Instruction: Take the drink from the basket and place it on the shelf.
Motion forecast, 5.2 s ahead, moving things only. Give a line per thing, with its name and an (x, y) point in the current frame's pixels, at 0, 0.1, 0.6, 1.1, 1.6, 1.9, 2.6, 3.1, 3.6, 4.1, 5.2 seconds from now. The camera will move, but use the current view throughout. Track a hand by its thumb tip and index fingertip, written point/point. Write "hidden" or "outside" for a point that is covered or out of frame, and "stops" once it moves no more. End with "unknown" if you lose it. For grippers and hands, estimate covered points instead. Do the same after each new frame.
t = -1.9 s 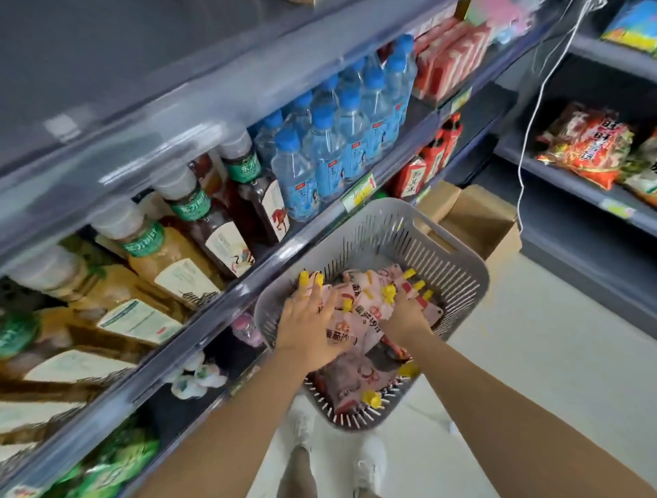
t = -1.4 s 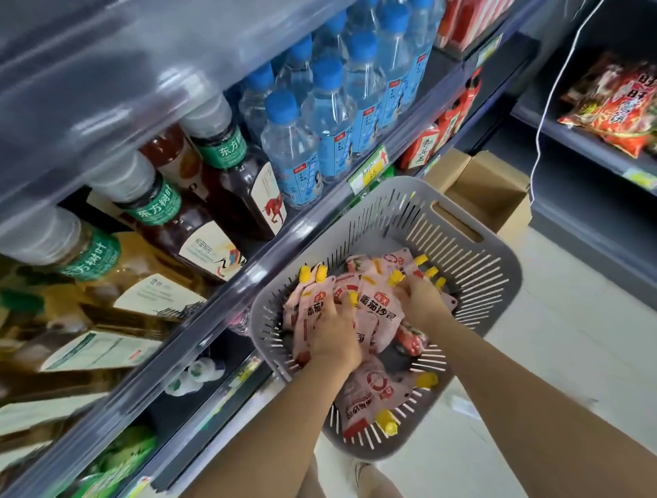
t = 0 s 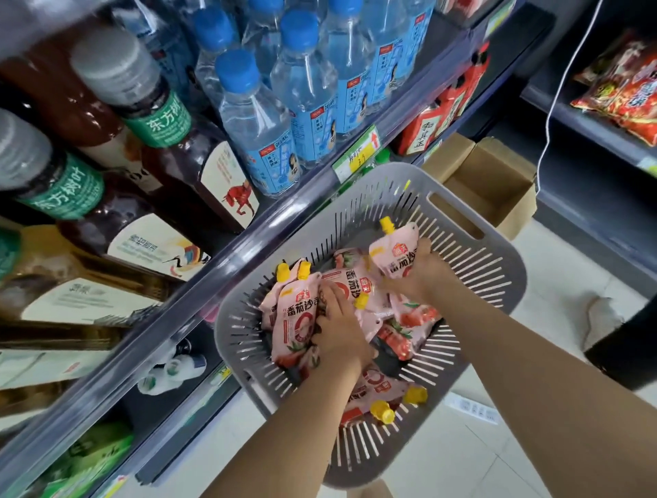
pink ketchup pouch with yellow cap: (357, 320) (359, 321) (366, 282) (361, 287) (358, 274) (349, 248) outside hidden hidden hidden hidden
pink ketchup pouch with yellow cap: (398, 265) (401, 264) (418, 276) (423, 280) (423, 275) (438, 242) hidden hidden hidden hidden hidden
left hand: (374, 344)/(329, 279) (363, 338)/(328, 278) (397, 291)/(358, 224) (384, 317)/(356, 254) (385, 299)/(371, 233) (406, 285)/(353, 189) unknown
right hand: (376, 285)/(415, 250) (373, 277)/(420, 252) (389, 288)/(449, 263) (391, 284)/(449, 274) (394, 287)/(450, 262) (403, 258)/(480, 201) unknown

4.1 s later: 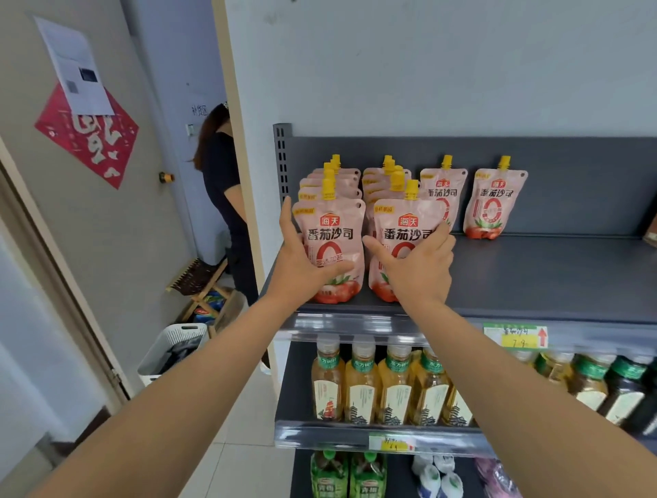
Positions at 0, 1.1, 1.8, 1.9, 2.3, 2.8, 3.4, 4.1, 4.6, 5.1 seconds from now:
left hand: (353, 264)/(289, 197) (296, 223)/(291, 238) (307, 257)/(317, 245) (306, 258)/(316, 246) (299, 263)/(309, 245) (325, 266)/(306, 210) outside/(654, 432) outside outside outside
right hand: (365, 238)/(446, 220) (361, 227)/(348, 196) (362, 229)/(345, 195) (362, 230)/(346, 193) (362, 229)/(346, 195) (377, 268)/(386, 229) outside outside outside outside

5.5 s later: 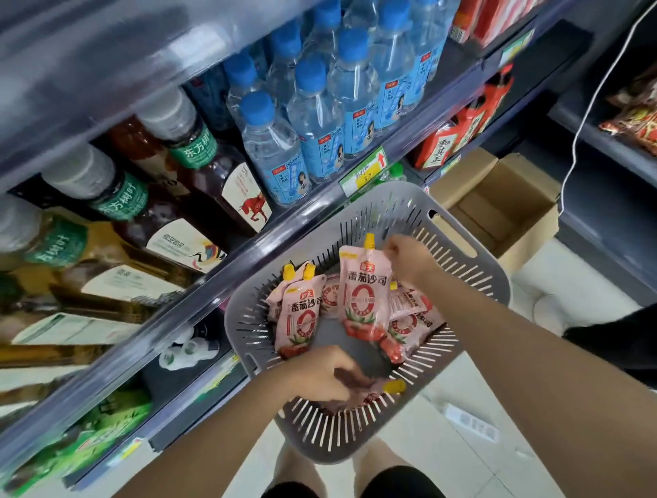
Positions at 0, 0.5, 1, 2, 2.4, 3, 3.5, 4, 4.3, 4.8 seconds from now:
pink ketchup pouch with yellow cap: (351, 391) (324, 320) (327, 316) (324, 311) (322, 321) (328, 301) (314, 309) (337, 318) (349, 304) (361, 308)
pink ketchup pouch with yellow cap: (364, 290) (373, 299) (370, 289) (396, 279) (395, 279) (398, 267) (408, 280) (397, 294) (396, 292) (405, 279)
left hand: (355, 400)/(368, 384) (312, 305)/(317, 303) (300, 294)/(303, 291) (358, 338)/(326, 284) (341, 350)/(328, 289) (367, 319)/(333, 266) (349, 330)/(323, 272) (362, 327)/(311, 279) (376, 326)/(330, 278) (379, 345)/(351, 272)
right hand: (401, 256)/(390, 261) (378, 267)/(394, 249) (340, 318)/(383, 253) (371, 302)/(416, 253) (371, 301)/(411, 255) (370, 288)/(412, 246) (371, 298)/(424, 258) (367, 320)/(409, 267) (362, 313)/(406, 263) (373, 304)/(414, 251)

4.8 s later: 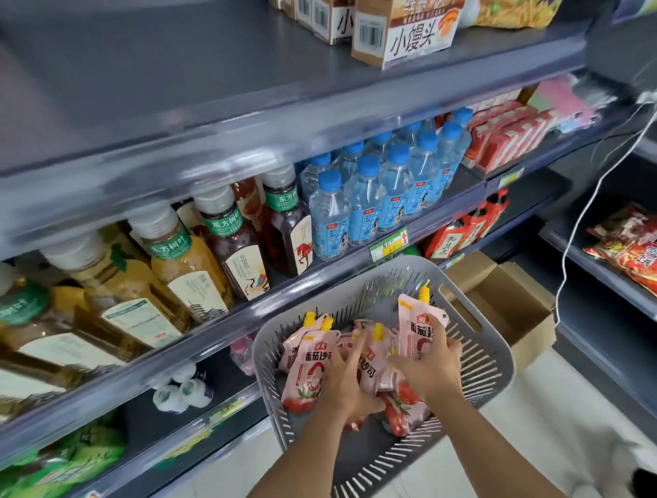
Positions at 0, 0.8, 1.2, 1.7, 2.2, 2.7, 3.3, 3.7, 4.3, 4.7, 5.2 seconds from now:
pink ketchup pouch with yellow cap: (370, 368) (366, 311) (235, 138) outside outside outside outside outside outside stops
pink ketchup pouch with yellow cap: (419, 337) (438, 310) hidden outside outside outside outside outside outside outside hidden
left hand: (386, 405)/(368, 327) (349, 378)/(362, 291) unknown
right hand: (388, 356)/(427, 315) (390, 326)/(453, 268) unknown

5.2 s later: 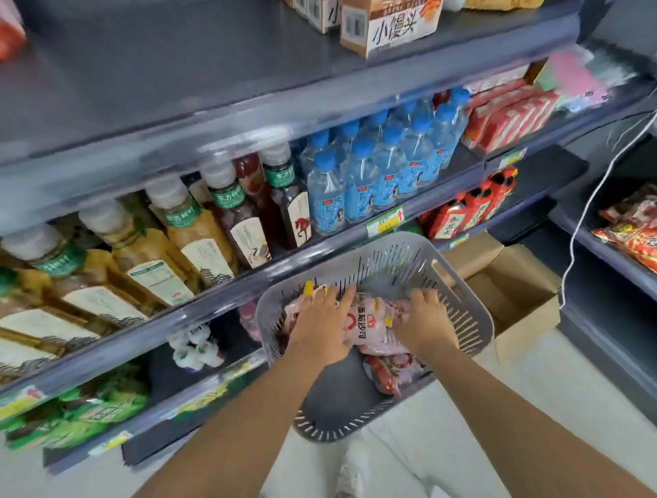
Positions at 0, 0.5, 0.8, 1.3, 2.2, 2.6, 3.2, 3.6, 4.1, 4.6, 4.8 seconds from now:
pink ketchup pouch with yellow cap: (364, 321) (370, 328) (367, 320) (347, 306) (335, 327) (332, 335) (339, 329) (326, 315) outside hidden outside
pink ketchup pouch with yellow cap: hidden (398, 301) (398, 301) (398, 301) (397, 305) (393, 305) (391, 311) (406, 306) (276, 328) outside outside
left hand: (352, 338)/(351, 280) (355, 345)/(369, 293) (368, 344)/(364, 290) (368, 328)/(340, 278) (358, 339)/(322, 299) (352, 355)/(331, 305) (361, 358)/(342, 295) (360, 343)/(325, 267) (108, 428)/outside unknown
right hand: (400, 320)/(409, 292) (407, 338)/(423, 317) (408, 336)/(423, 321) (379, 334)/(378, 347) (394, 326)/(392, 327) (374, 330)/(387, 320) (373, 320)/(401, 294) (370, 306)/(415, 269) (226, 318)/(330, 191) unknown

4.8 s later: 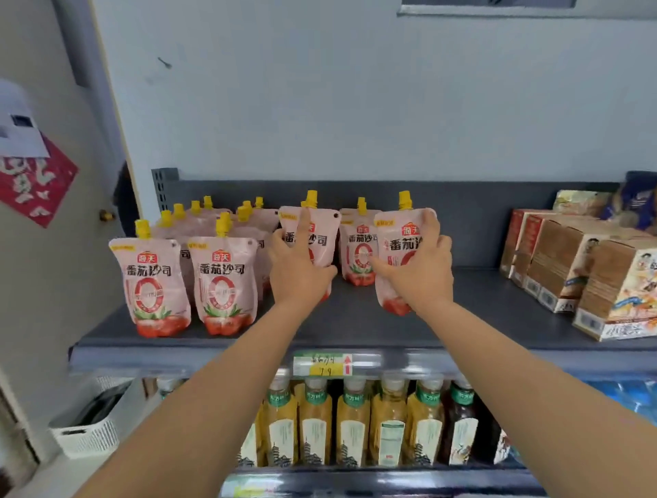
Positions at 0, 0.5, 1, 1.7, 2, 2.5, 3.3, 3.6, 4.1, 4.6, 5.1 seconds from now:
pink ketchup pouch with yellow cap: (402, 257) (378, 243) (360, 251) (360, 251) (359, 253) (359, 251) (359, 251) (359, 251) (359, 251) (359, 251) hidden
left hand: (333, 260)/(301, 206) (326, 259)/(300, 219) (330, 261)/(292, 220) (333, 266)/(281, 222) (325, 274)/(278, 227) (319, 272)/(275, 231) (320, 276)/(275, 229) (319, 281)/(277, 231) (373, 304)/(339, 250) outside/(536, 458) outside
right hand: (372, 255)/(425, 211) (353, 245)/(398, 206) (333, 247)/(380, 219) (330, 253)/(378, 223) (343, 251)/(379, 223) (321, 260)/(317, 260) (329, 243)/(325, 250) (327, 249)/(324, 249) (420, 305)/(449, 275) outside outside

